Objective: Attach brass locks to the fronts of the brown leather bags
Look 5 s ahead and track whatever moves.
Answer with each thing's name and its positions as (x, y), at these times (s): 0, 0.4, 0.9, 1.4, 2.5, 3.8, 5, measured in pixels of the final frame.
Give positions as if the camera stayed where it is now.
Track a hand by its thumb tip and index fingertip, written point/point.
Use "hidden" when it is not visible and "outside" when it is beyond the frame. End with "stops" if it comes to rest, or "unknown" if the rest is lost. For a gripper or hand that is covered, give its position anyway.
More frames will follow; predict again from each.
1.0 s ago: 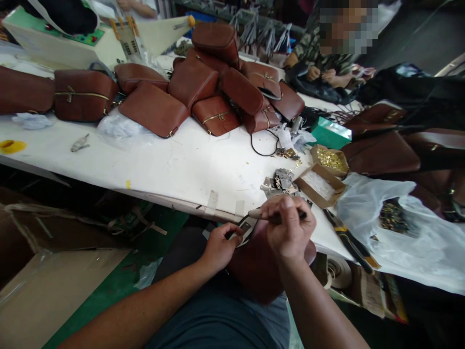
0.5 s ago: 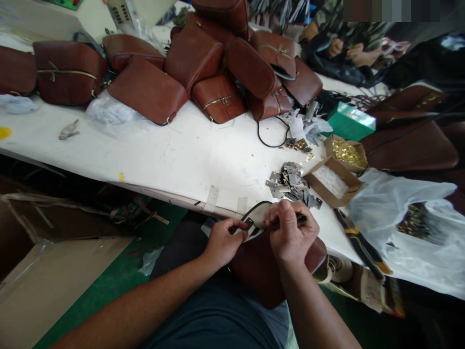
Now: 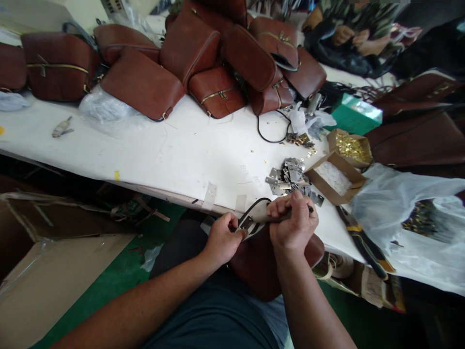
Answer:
brown leather bag: (262, 264) (262, 264) (259, 270) (255, 268) (246, 284) (238, 286) (232, 285)
slim metal hand tool: (272, 217) (270, 219) (273, 227) (275, 231) (323, 212) stops
white tape strip: hidden hidden hidden hidden (321, 274) (294, 272) (327, 298)
left hand: (245, 231)/(235, 230) (247, 231)/(235, 229) (245, 231)/(235, 229) (245, 233)/(234, 233) (243, 247)/(247, 254) (240, 261)/(247, 240) (240, 248)/(248, 254)
right hand: (300, 191)/(293, 211) (290, 192)/(288, 211) (283, 215)/(278, 231) (271, 216)/(271, 237) (337, 262)/(329, 260) (298, 272)/(295, 275) (257, 257)/(254, 257)

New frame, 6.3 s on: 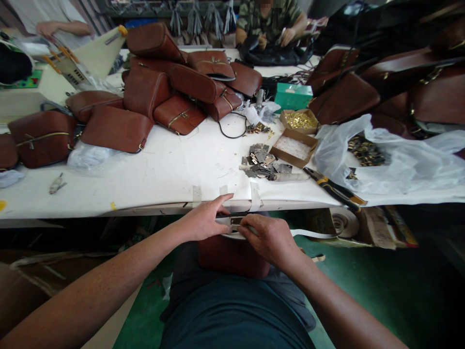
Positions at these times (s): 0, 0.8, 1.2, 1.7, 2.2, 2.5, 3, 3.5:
brown leather bag: (231, 254) (233, 254) (235, 254) (239, 255) (230, 250) (246, 251) (249, 254) (218, 259)
white tape strip: (302, 233) (307, 238) (312, 237) (318, 237) (328, 237) (327, 219) (314, 218) (304, 218)
left hand: (229, 230)/(233, 196) (240, 224)/(247, 216) (246, 227)/(248, 217) (247, 225)/(255, 209) (243, 220)/(255, 210) (239, 223)/(249, 205) (248, 225)/(251, 211) (214, 233)/(233, 206)
right hand: (243, 227)/(243, 230) (249, 225)/(254, 231) (249, 224)/(257, 230) (253, 226)/(256, 231) (244, 256)/(249, 264) (319, 211)/(318, 225) (316, 208)/(314, 215) (246, 238)/(247, 239)

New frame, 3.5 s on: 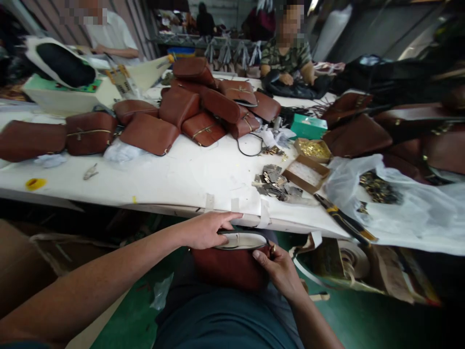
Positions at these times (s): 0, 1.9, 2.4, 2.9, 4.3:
brown leather bag: (229, 264) (358, 78) stops
brown leather bag: (149, 134) (149, 134) (149, 134) (172, 125) (228, 176)
right hand: (254, 250)/(254, 253) (399, 75)/(392, 84) unknown

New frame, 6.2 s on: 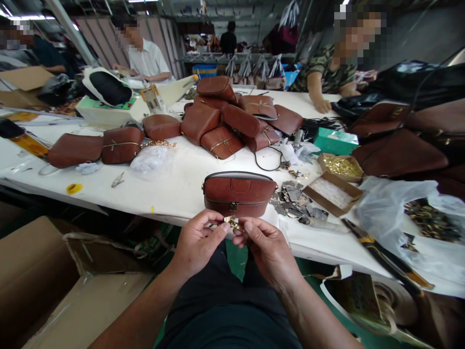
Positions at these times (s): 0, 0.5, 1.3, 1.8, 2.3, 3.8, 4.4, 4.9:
brown leather bag: (238, 195) (238, 195) (238, 195) (238, 195) (244, 195) (237, 196) (240, 196) (235, 212)
brass lock: (233, 224) (229, 236) (243, 235) (246, 238) (254, 196) (245, 195) (244, 194) (240, 204)
left hand: (228, 225)/(225, 222) (228, 222)/(228, 235) (234, 233)/(236, 226) (244, 230)/(245, 238) (235, 190)/(241, 176) (235, 199)/(239, 199) (239, 203)/(242, 199) (236, 203)/(246, 200)
right hand: (246, 224)/(239, 221) (236, 237)/(236, 219) (247, 239)/(244, 240) (249, 246)/(246, 246) (257, 199)/(254, 199) (249, 196)/(247, 200) (247, 196)/(245, 200) (248, 201)/(246, 194)

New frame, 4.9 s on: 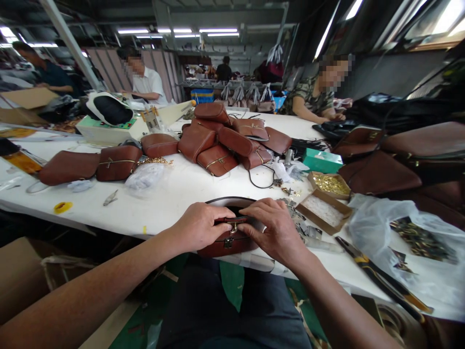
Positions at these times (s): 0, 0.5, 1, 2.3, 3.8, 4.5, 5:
brown leather bag: (229, 233) (226, 237) (225, 235) (225, 238) (230, 266) (214, 278) (194, 236)
brass lock: (233, 226) (231, 215) (228, 210) (223, 215) (231, 231) (224, 262) (207, 255)
left hand: (229, 225)/(239, 221) (226, 213)/(230, 210) (224, 211)/(231, 208) (221, 219)/(234, 211) (229, 235)/(234, 233) (216, 259)/(228, 258) (194, 254)/(201, 243)
right hand: (241, 224)/(239, 216) (241, 209)/(243, 204) (231, 210)/(231, 213) (228, 213)/(229, 223) (240, 221)/(241, 226) (239, 258)/(235, 262) (204, 273)/(207, 258)

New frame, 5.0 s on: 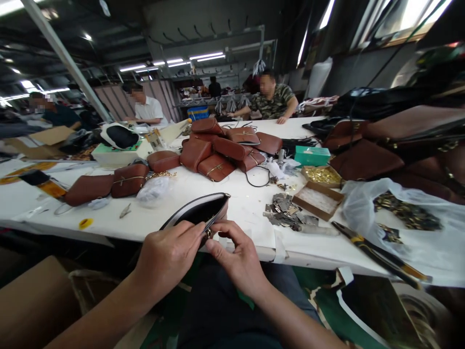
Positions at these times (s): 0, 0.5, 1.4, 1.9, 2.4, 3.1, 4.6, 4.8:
brown leather bag: (198, 221) (208, 242) (234, 271) (232, 273) (235, 275) (234, 282) (234, 277) (233, 275)
left hand: (199, 234)/(204, 228) (242, 299)/(241, 234) (238, 244)/(239, 249) (246, 238)/(248, 241) (252, 238)/(255, 242) (245, 266)/(243, 262) (248, 268)/(248, 253) (246, 269)/(248, 254)
right hand: (207, 244)/(209, 234) (226, 242)/(222, 230) (258, 259)/(256, 264) (261, 253)/(260, 260) (261, 253)/(258, 260) (258, 252)/(258, 258) (265, 252)/(265, 258) (275, 230)/(275, 226)

